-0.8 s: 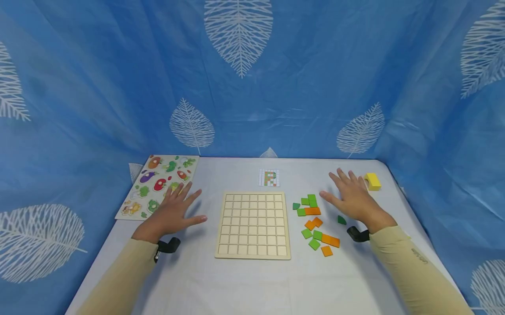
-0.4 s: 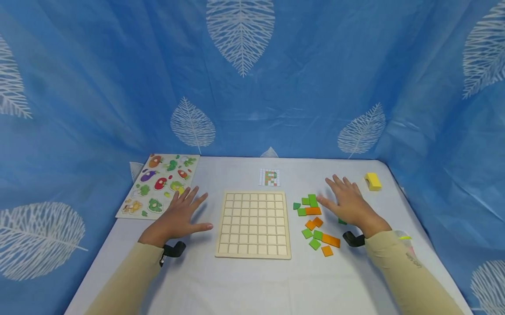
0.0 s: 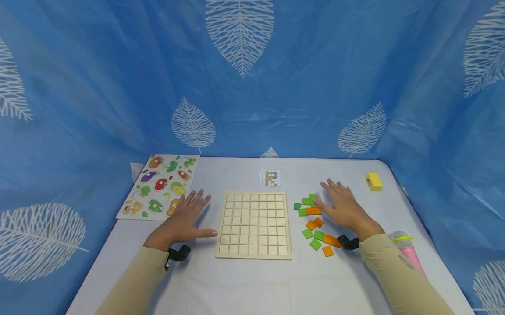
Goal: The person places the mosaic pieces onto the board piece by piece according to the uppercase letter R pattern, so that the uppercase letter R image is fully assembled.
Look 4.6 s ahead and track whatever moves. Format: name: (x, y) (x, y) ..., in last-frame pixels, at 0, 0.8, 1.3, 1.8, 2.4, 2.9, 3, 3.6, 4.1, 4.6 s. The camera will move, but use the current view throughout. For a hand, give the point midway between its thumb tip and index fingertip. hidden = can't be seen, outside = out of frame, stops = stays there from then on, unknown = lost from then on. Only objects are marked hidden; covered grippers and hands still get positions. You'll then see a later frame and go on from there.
left hand: (214, 215) (226, 226) (228, 229) (229, 234) stops

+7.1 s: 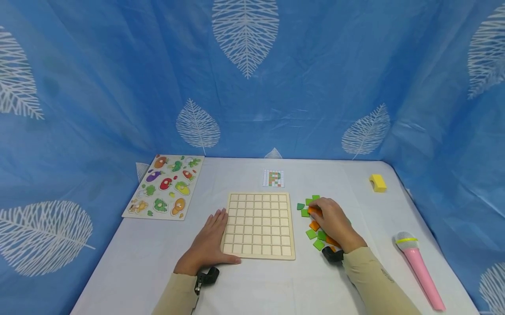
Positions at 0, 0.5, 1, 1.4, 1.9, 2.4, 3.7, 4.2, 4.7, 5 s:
orange square mosaic tile: (312, 210) (269, 208) (251, 204) stops
right hand: (311, 211) (267, 209) (249, 205) (248, 206) (249, 205) (250, 204) (328, 178) (325, 181) stops

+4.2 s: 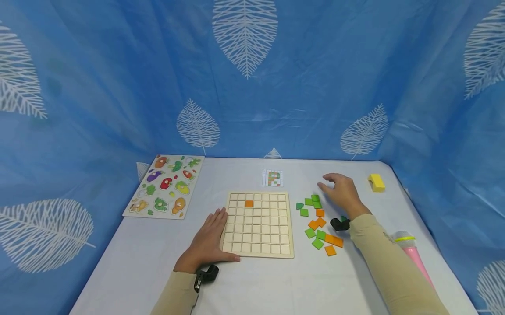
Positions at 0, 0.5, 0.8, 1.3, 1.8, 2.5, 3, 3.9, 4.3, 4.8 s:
right hand: (323, 181) (322, 182) (320, 183) (319, 184) (318, 185) (316, 186) (315, 188) (315, 192) stops

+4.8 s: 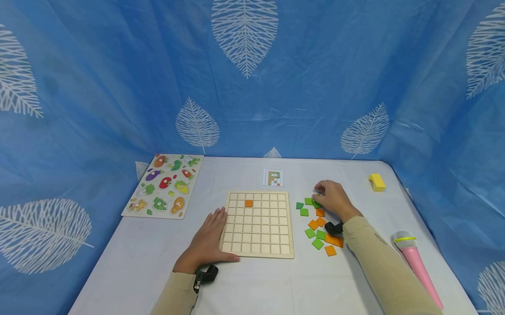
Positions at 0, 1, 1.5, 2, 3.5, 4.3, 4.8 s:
green square mosaic tile: (316, 196) (318, 195) (318, 195) (318, 195) (256, 203) stops
right hand: (317, 194) (317, 196) (317, 196) (317, 196) (252, 203) (257, 204) (267, 201)

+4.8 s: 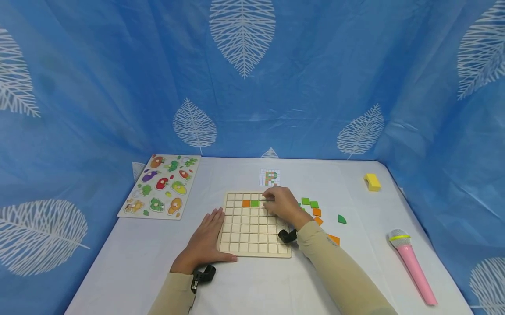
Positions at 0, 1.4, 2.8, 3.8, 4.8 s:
right hand: (264, 201) (321, 201) (320, 202) stops

